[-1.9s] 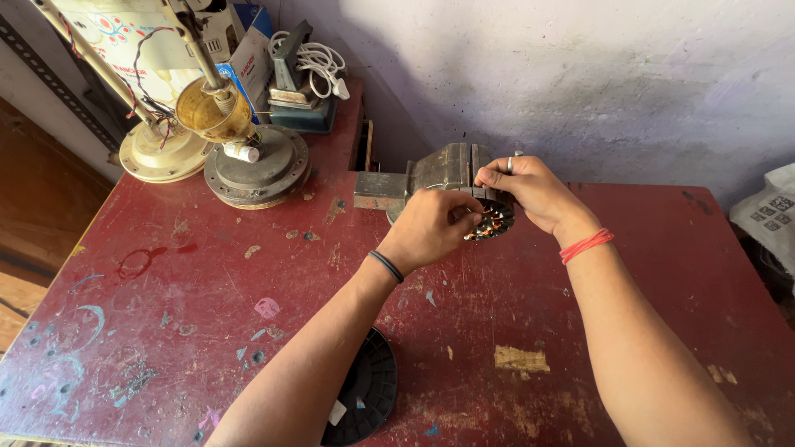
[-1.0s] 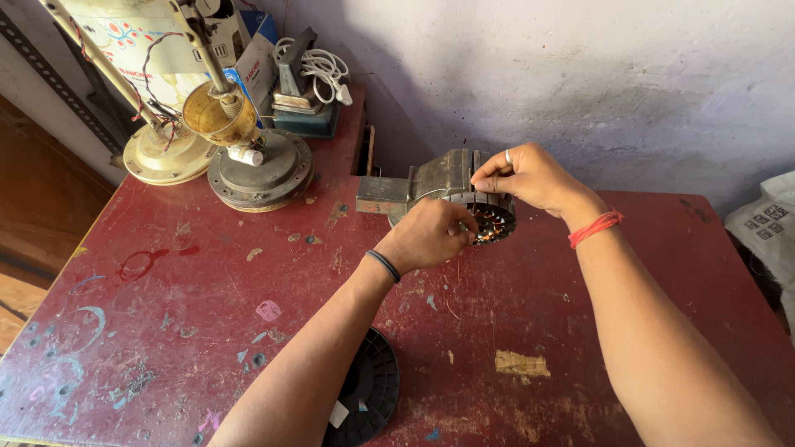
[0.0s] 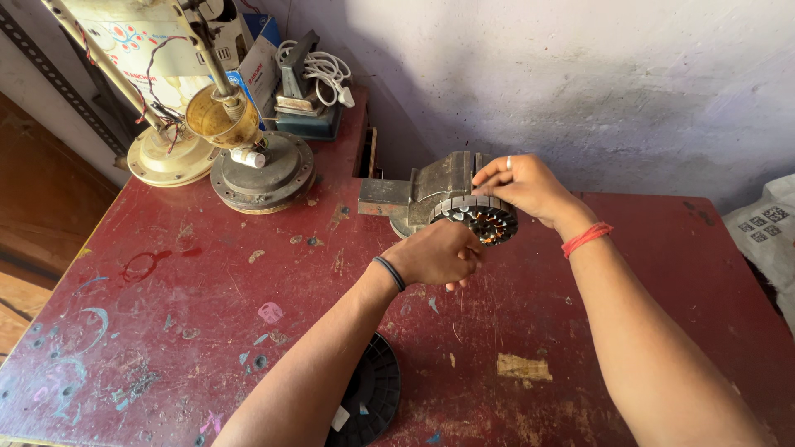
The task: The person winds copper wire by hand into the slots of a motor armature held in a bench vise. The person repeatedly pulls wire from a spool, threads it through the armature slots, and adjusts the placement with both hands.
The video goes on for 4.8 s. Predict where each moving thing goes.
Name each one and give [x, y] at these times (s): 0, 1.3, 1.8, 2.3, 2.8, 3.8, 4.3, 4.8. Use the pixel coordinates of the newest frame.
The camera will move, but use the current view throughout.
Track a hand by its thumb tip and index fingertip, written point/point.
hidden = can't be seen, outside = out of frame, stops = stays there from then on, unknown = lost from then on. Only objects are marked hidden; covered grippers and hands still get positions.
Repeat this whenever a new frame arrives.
thin copper wire: [476, 223] [465, 322] [472, 276] [479, 228] [471, 238] [477, 296] [501, 281] [489, 274]
left hand: [469, 259]/[481, 262] [471, 217]/[471, 183] [470, 230]/[478, 180] [466, 235]/[457, 232] [462, 245]/[457, 245] [478, 237]/[480, 201] [479, 235]/[481, 204] [483, 239]/[480, 228]
right hand: [481, 190]/[479, 186] [464, 425]/[461, 423] [519, 236]/[535, 191] [486, 233]/[497, 203] [478, 240]/[473, 224] [503, 256]/[496, 245] [507, 204]/[506, 197] [491, 193]/[500, 197]

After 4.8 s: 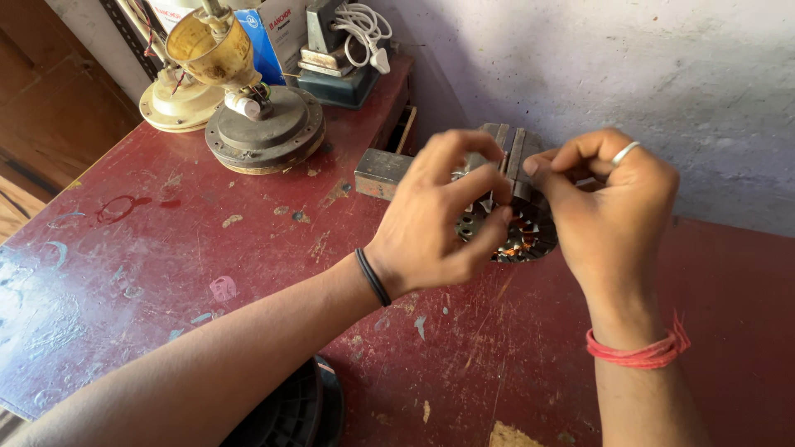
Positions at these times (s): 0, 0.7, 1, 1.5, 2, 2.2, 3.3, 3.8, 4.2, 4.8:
thin copper wire: [507, 281] [495, 200] [494, 201] [494, 209] [493, 217] [493, 216] [505, 247] [502, 230] [505, 228] [496, 222]
left hand: [504, 217]/[502, 198] [494, 215]/[467, 235] [497, 220]/[470, 243] [497, 243]/[471, 260] [500, 253]/[473, 268] [499, 263]/[473, 276] [518, 310]/[487, 315] [520, 262]/[487, 285] [502, 220]/[492, 238] [489, 236]/[494, 235]
right hand: [537, 155]/[550, 161] [531, 168]/[546, 158] [538, 185]/[519, 174] [525, 186]/[504, 183] [509, 234]/[505, 199] [507, 234]/[505, 202] [512, 225]/[514, 206] [510, 216]/[516, 208] [514, 221]/[505, 212] [517, 225]/[517, 186]

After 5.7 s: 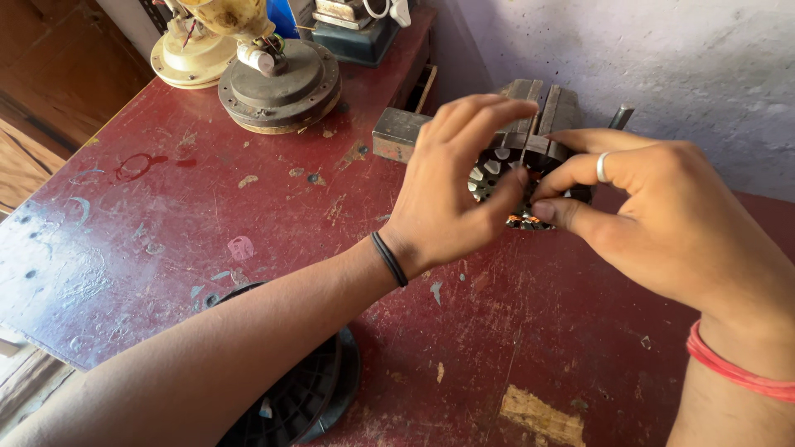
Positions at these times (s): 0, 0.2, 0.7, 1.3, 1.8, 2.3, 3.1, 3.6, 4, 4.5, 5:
thin copper wire: [527, 199] [538, 182] [551, 183] [545, 170] [538, 171] [523, 166] [521, 173] [518, 182] [530, 194] [538, 220] [546, 251]
left hand: [513, 174]/[530, 106] [524, 190]/[533, 143] [536, 193]/[536, 180] [537, 187]/[535, 186] [533, 172]/[528, 179] [515, 174]/[513, 177] [519, 179]/[499, 208] [526, 201]/[499, 228] [540, 245]/[546, 244] [532, 281]/[551, 283] [567, 422]/[592, 422]
right hand: [551, 216]/[543, 193] [569, 188]/[554, 170] [575, 167]/[564, 159] [564, 135]/[567, 124] [573, 168]/[557, 141] [545, 190]/[536, 147] [534, 195]/[520, 153] [524, 198]/[515, 157] [530, 202]/[527, 160] [536, 195]/[539, 152] [556, 178]/[567, 159]

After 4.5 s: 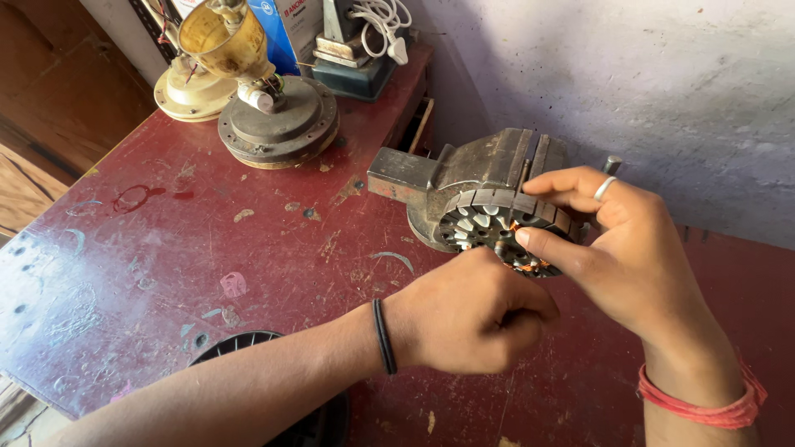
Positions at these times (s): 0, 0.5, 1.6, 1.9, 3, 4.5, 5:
thin copper wire: [529, 263] [538, 294] [534, 259] [531, 256] [530, 236] [491, 234] [519, 222]
left hand: [524, 327]/[543, 328] outside [497, 242]/[522, 248] [499, 250]/[520, 258] [502, 250]/[519, 238] [518, 237]/[494, 304] [495, 206]/[532, 263]
right hand: [527, 237]/[530, 194] [545, 224]/[557, 205] outside [582, 286]/[582, 243] [552, 246]/[547, 233] [556, 202]/[550, 175] [553, 206]/[533, 189]

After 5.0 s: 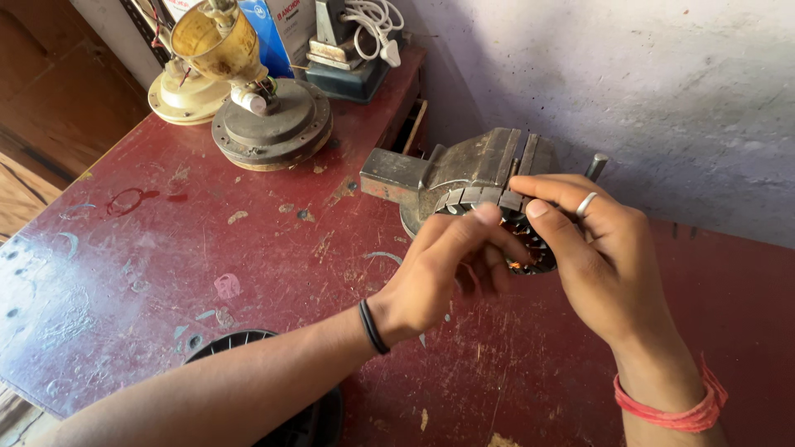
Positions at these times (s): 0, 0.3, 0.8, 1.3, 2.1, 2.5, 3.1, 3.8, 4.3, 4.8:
thin copper wire: [507, 221] [500, 221] [497, 226] [502, 230] [510, 253] [518, 274] [514, 275] [516, 244] [525, 221] [514, 222]
left hand: [482, 206]/[521, 261] [507, 226]/[495, 282] [496, 236]/[476, 286] [507, 265]/[486, 302] [540, 300]/[505, 336] [548, 354]/[536, 363] [553, 385]/[538, 390] [503, 221]/[504, 247] [498, 220]/[493, 268] [495, 214]/[491, 263]
right hand: [540, 205]/[520, 188] [537, 201]/[514, 191] [533, 215]/[507, 200] [505, 237]/[508, 208] [511, 240]/[513, 197] [508, 227]/[538, 190] [514, 251]/[521, 222] [538, 260]/[535, 246] [553, 198]/[555, 186] [540, 219]/[533, 203]

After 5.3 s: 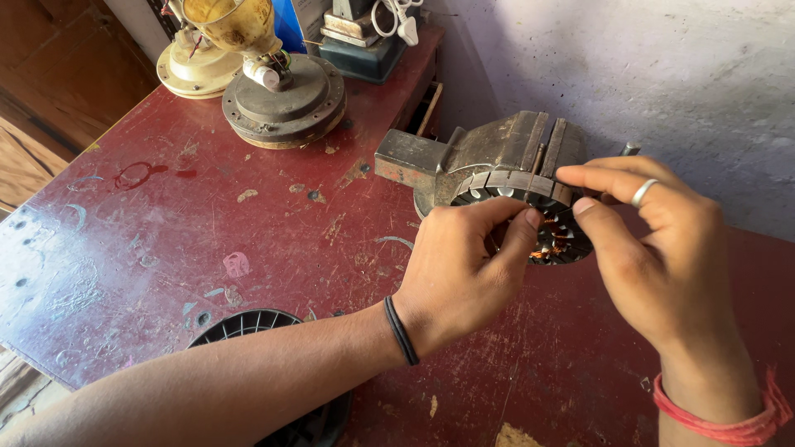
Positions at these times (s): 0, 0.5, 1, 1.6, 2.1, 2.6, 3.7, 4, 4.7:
thin copper wire: [534, 211] [522, 214] [523, 218] [526, 227] [528, 243] [531, 234] [531, 230] [532, 292] [526, 346]
left hand: [534, 214]/[530, 231] [511, 222]/[500, 260] [512, 235]/[495, 282] [527, 284]/[502, 303] [529, 275]/[501, 305] [531, 274]/[504, 301] [536, 255]/[519, 288] [532, 289]/[507, 317] [520, 349]/[473, 356]
right hand: [588, 202]/[570, 174] [546, 214]/[538, 176] [545, 220]/[536, 195] [535, 228]/[540, 192] [535, 217]/[555, 168] [536, 212]/[582, 169] [572, 210]/[583, 167] [652, 174]/[658, 176] [621, 214]/[618, 231]

